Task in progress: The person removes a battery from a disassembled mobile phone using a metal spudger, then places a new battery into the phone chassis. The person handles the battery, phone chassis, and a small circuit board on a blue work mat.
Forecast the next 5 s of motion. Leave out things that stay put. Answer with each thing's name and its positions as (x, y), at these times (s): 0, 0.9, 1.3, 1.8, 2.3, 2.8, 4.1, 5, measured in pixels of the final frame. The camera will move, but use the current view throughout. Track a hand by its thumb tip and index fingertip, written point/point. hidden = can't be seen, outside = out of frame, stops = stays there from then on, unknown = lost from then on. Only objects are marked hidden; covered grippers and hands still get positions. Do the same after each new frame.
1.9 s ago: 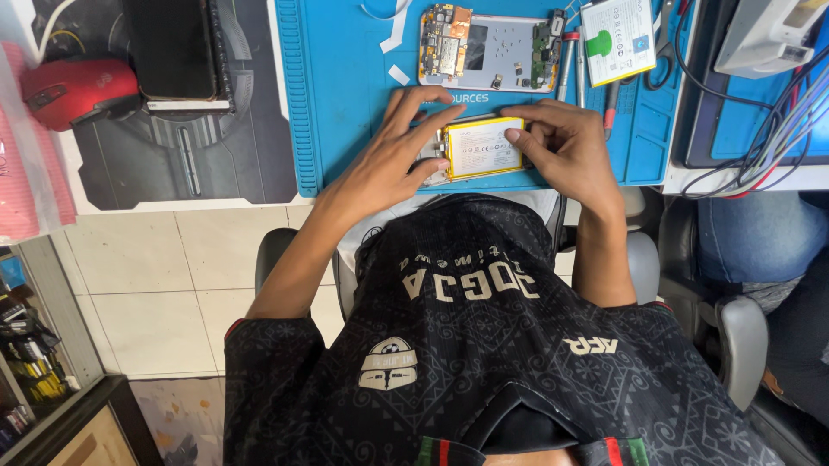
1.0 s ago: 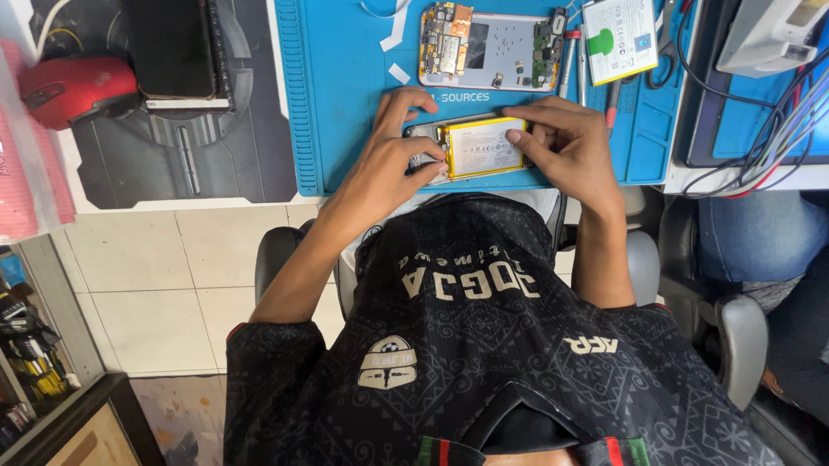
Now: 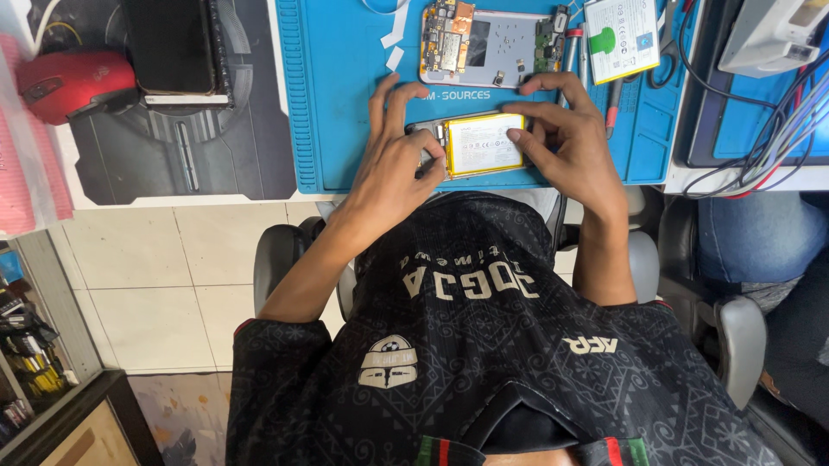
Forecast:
left hand: (442, 166)/(429, 163) (441, 153)/(440, 123) (447, 155)/(447, 123) (453, 161)/(446, 127) (452, 160)/(444, 124) (451, 163)/(447, 122) (453, 164)/(448, 119) (441, 144)/(453, 124)
right hand: (513, 134)/(507, 110) (506, 143)/(506, 110) (508, 143)/(507, 108) (511, 135)/(512, 102) (524, 139)/(529, 120) (513, 165)/(524, 134) (509, 161)/(522, 135) (509, 160)/(518, 131)

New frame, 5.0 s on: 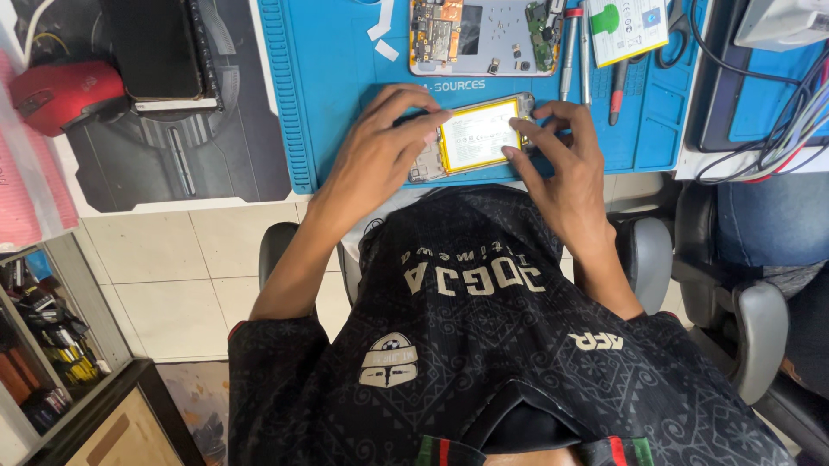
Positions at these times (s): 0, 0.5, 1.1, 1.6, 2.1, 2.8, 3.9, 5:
left hand: (436, 138)/(449, 117) (438, 175)/(433, 164) (437, 173)/(431, 159) (438, 174)/(432, 160) (441, 170)/(436, 141) (462, 170)/(446, 126) (461, 177)/(453, 106) (425, 141)/(453, 102)
right hand: (508, 153)/(516, 123) (507, 155)/(504, 124) (487, 163)/(504, 126) (477, 165)/(479, 133) (479, 166)/(481, 130) (487, 173)/(500, 151) (532, 111)/(545, 95) (529, 101)/(534, 97)

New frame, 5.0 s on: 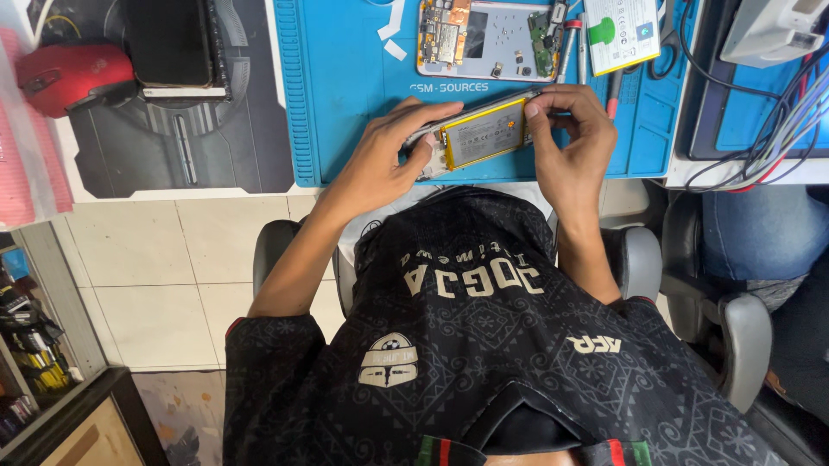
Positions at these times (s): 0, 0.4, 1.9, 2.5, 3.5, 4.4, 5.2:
white battery with yellow edges: (484, 135) (485, 135) (485, 133) (497, 127) (507, 144) (498, 142) (477, 126)
grey phone chassis: (473, 133) (474, 134) (472, 135) (484, 124) (493, 140) (485, 139) (461, 123)
left hand: (432, 140)/(461, 102) (433, 141)/(458, 97) (434, 131)/(455, 75) (428, 86)/(441, 40) (402, 146)/(415, 117) (397, 146)/(409, 118) (427, 105)/(427, 82)
right hand: (532, 106)/(536, 102) (533, 106)/(536, 102) (480, 143)/(483, 103) (556, 139)/(588, 81) (560, 138)/(601, 117) (551, 128)/(573, 118) (513, 125)/(530, 106)

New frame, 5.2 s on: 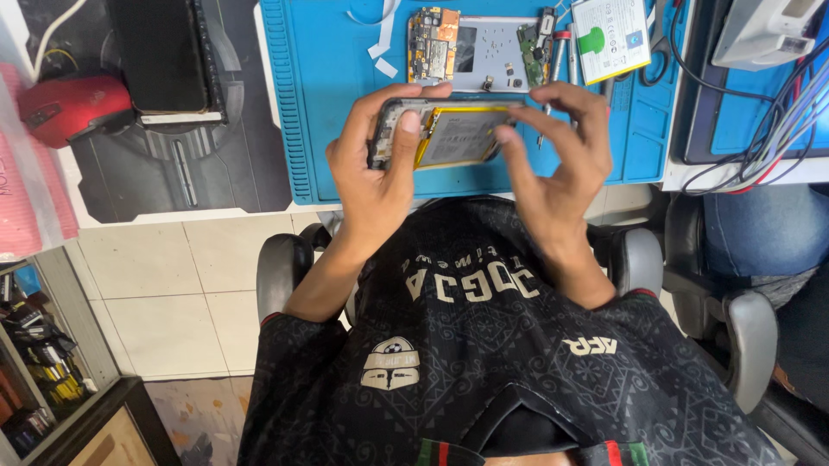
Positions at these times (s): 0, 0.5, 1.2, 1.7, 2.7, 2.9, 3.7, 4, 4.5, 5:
white battery with yellow edges: (464, 136) (464, 150) (462, 157) (466, 143) stops
grey phone chassis: (448, 133) (449, 150) (449, 159) (455, 143) stops
white battery with green pull tab: (611, 39) (611, 39) (618, 29) (612, 27) outside outside hidden hidden (667, 20) (667, 20)
thin metal pry pick: hidden hidden hidden hidden (591, 37) (591, 37) (592, 36) (594, 43) (515, 100) (493, 99)
left hand: (413, 116)/(414, 94) (418, 132)/(416, 106) (431, 205)/(406, 136) (427, 188)/(411, 111) (429, 190)/(415, 111) (429, 190)/(416, 111) (434, 189)/(419, 110) stops
right hand: (502, 131)/(518, 113) (574, 90)/(583, 81) (633, 19)/(635, 5) unknown

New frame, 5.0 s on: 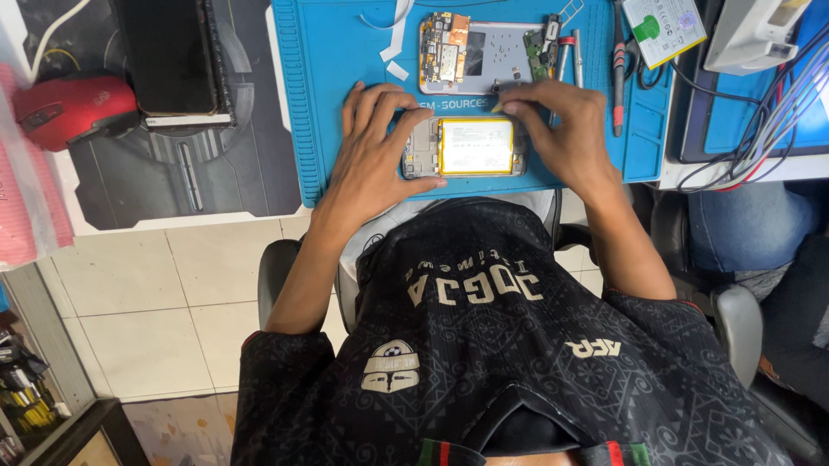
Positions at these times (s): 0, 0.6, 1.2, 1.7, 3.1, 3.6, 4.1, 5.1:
white battery with yellow edges: (477, 146) (477, 146) (477, 146) (477, 146) (480, 149) (482, 151) (498, 167) (497, 176)
thin metal pry pick: (500, 104) (501, 114) (497, 113) (496, 107) (499, 109) (505, 107) (544, 114) (531, 107)
left hand: (444, 195)/(429, 118) (444, 193)/(431, 118) (443, 193)/(432, 118) (443, 190)/(445, 108) (450, 187)/(464, 120) (456, 189)/(463, 129) (474, 181)/(470, 170) (461, 166)/(456, 142)
right hand: (511, 103)/(507, 93) (516, 121)/(506, 110) (512, 124)/(498, 109) (501, 102)/(496, 89) (506, 97)/(505, 96) (514, 94)/(513, 91) (540, 118)/(547, 103) (517, 125)/(535, 98)

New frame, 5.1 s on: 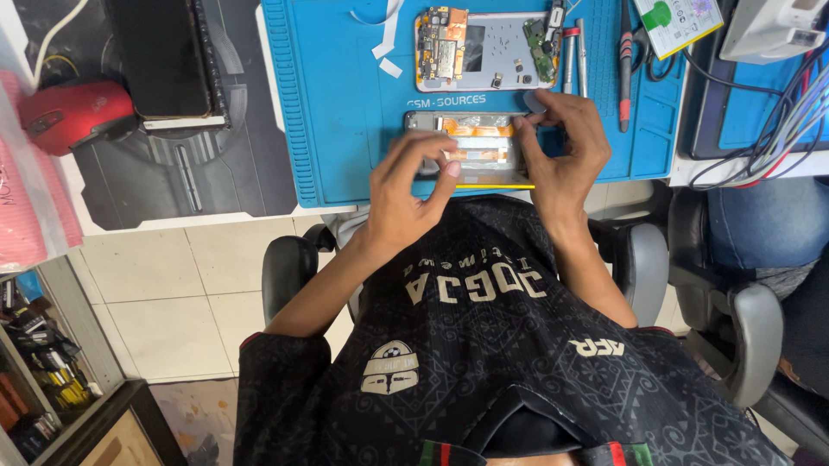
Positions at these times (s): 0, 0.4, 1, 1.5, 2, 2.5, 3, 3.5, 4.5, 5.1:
thin metal pry pick: (534, 101) (533, 101) (542, 95) (537, 91) (542, 80) (543, 85) (549, 85) stops
left hand: (459, 165)/(453, 140) (456, 167)/(441, 124) (458, 171)/(449, 128) (458, 176)/(469, 134) (461, 178)/(466, 137) (463, 183)/(455, 135) (466, 187)/(445, 138) (463, 184)/(440, 130) stops
right hand: (519, 120)/(538, 91) (519, 121)/(537, 91) (519, 119)/(543, 83) (509, 123)/(541, 79) (502, 131)/(547, 68) (515, 126)/(551, 71) (518, 124)/(555, 72) stops

